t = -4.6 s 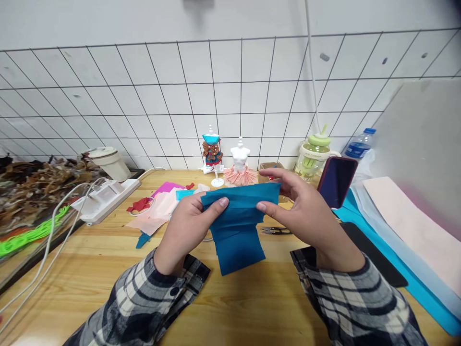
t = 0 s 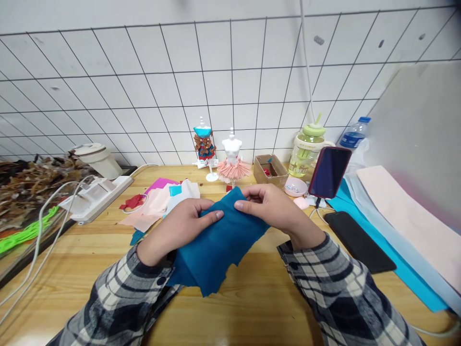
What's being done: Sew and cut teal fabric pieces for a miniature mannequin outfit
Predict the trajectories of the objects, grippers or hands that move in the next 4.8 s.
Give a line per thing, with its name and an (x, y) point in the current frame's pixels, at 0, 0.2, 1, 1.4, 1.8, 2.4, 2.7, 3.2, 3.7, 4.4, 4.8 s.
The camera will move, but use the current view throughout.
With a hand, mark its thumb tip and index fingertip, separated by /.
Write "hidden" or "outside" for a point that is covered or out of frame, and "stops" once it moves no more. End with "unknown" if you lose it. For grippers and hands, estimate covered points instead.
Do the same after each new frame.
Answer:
dark teal fabric piece: (218, 240) (218, 243) (223, 234) (249, 227) (252, 241) (230, 261) (213, 262) (216, 270) (218, 276) stops
small black thread snips: (267, 223) (267, 223) (267, 223) (267, 223) (267, 223) (267, 223) (261, 221) (255, 224) (252, 237) stops
right hand: (234, 208)/(233, 205) (238, 205)/(237, 206) (247, 200)/(245, 198) (271, 177)/(269, 176) (271, 177)/(270, 178) (254, 196)/(254, 190) (266, 222)/(266, 216) (257, 230)/(258, 237) (253, 232)/(257, 252) (253, 234)/(257, 256) (253, 235)/(257, 256)

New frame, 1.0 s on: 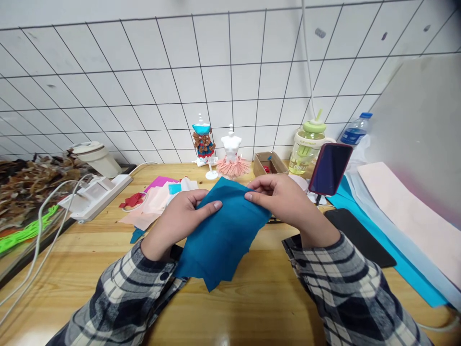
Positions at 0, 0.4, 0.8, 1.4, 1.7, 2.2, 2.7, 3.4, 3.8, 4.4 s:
dark teal fabric piece: (222, 232) (249, 224) (252, 239) (230, 259) (212, 260) (216, 267) (217, 273) (218, 275) stops
small black thread snips: (274, 220) (274, 220) (274, 220) (274, 220) (263, 219) (256, 223) (252, 236) (254, 239) stops
right hand: (247, 197)/(245, 196) (270, 175)/(268, 173) (270, 175)/(269, 175) (254, 194)/(254, 188) (266, 220)/(265, 213) (257, 227)/(258, 234) (253, 229)/(257, 249) (253, 231)/(257, 253) stops

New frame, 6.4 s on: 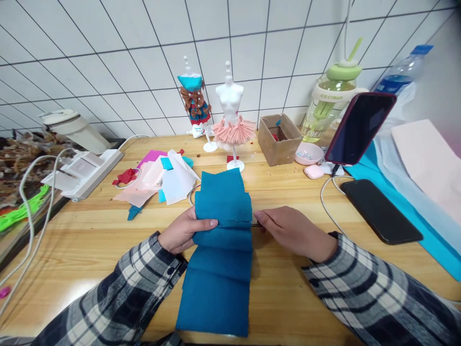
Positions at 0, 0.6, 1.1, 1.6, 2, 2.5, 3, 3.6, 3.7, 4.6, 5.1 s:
dark teal fabric piece: (220, 252) (220, 252) (221, 253) (222, 253) (222, 252) (222, 252) (222, 252) (223, 251) (222, 251) (221, 254) (222, 239)
small black thread snips: (253, 223) (251, 224) (251, 224) (249, 223) (248, 222) (250, 221) (250, 221) (252, 223) (253, 223) (250, 223) (244, 228)
left hand: (220, 223)/(228, 206) (222, 224)/(229, 206) (222, 225)/(230, 208) (227, 226)/(234, 208) (228, 227)/(234, 209) (228, 227)/(233, 209) (229, 227)/(233, 210) (229, 226)/(233, 210) (229, 227)/(233, 211) (228, 227)/(233, 210) (226, 229)/(231, 212)
right hand: (256, 213)/(265, 232) (254, 213)/(261, 231) (253, 214)/(260, 229) (252, 217)/(257, 223) (252, 217)/(259, 228) (253, 217)/(259, 227) (253, 217)/(260, 228) (255, 215)/(260, 229) (256, 216)/(260, 230) (256, 216)/(260, 230) (248, 218)/(252, 231)

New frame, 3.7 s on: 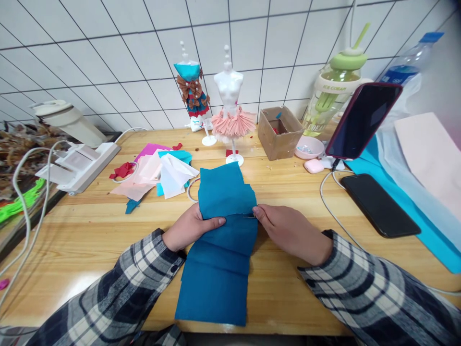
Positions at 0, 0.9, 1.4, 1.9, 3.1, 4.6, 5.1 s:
dark teal fabric piece: (220, 244) (219, 247) (220, 232) (219, 245) stops
small black thread snips: (251, 216) (249, 216) (242, 221) (244, 213) stops

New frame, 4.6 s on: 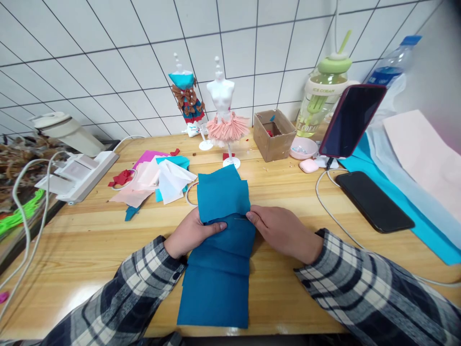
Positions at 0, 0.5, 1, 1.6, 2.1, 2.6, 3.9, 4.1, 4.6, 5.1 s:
small black thread snips: (243, 217) (243, 218) (242, 219) (243, 219) (241, 221) (240, 222) (237, 224) stops
left hand: (229, 225)/(230, 205) (229, 225)/(230, 205) (230, 226)/(230, 206) (232, 227)/(233, 208) (233, 229)/(234, 208) (235, 229)/(234, 208) (237, 233)/(237, 212) stops
right hand: (248, 214)/(255, 225) (248, 214)/(254, 225) (247, 215)/(253, 226) (247, 216)/(253, 227) (245, 217)/(251, 227) (245, 218)/(250, 228) (240, 221)/(248, 230) stops

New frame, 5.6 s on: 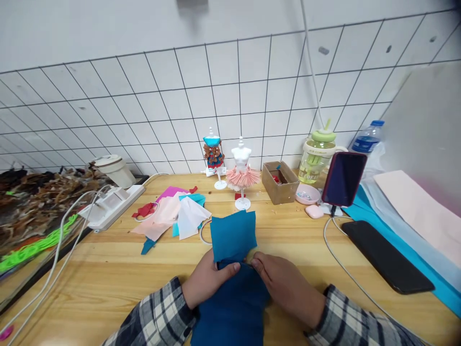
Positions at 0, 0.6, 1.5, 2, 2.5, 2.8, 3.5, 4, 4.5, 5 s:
dark teal fabric piece: (231, 288) (234, 301) (235, 304) (237, 301) (237, 302) (237, 302) (238, 301) (239, 305) (240, 305) (242, 307)
left hand: (242, 264)/(244, 248) (243, 270)/(242, 246) (244, 271)/(245, 243) (243, 261)/(241, 241) (244, 269)/(241, 243) (247, 273)/(243, 244) (248, 274)/(242, 244) stops
right hand: (254, 260)/(255, 273) (255, 262)/(259, 276) (254, 262)/(260, 274) (253, 264)/(259, 275) (255, 264)/(259, 275) (254, 266)/(257, 274) (254, 267)/(257, 274) stops

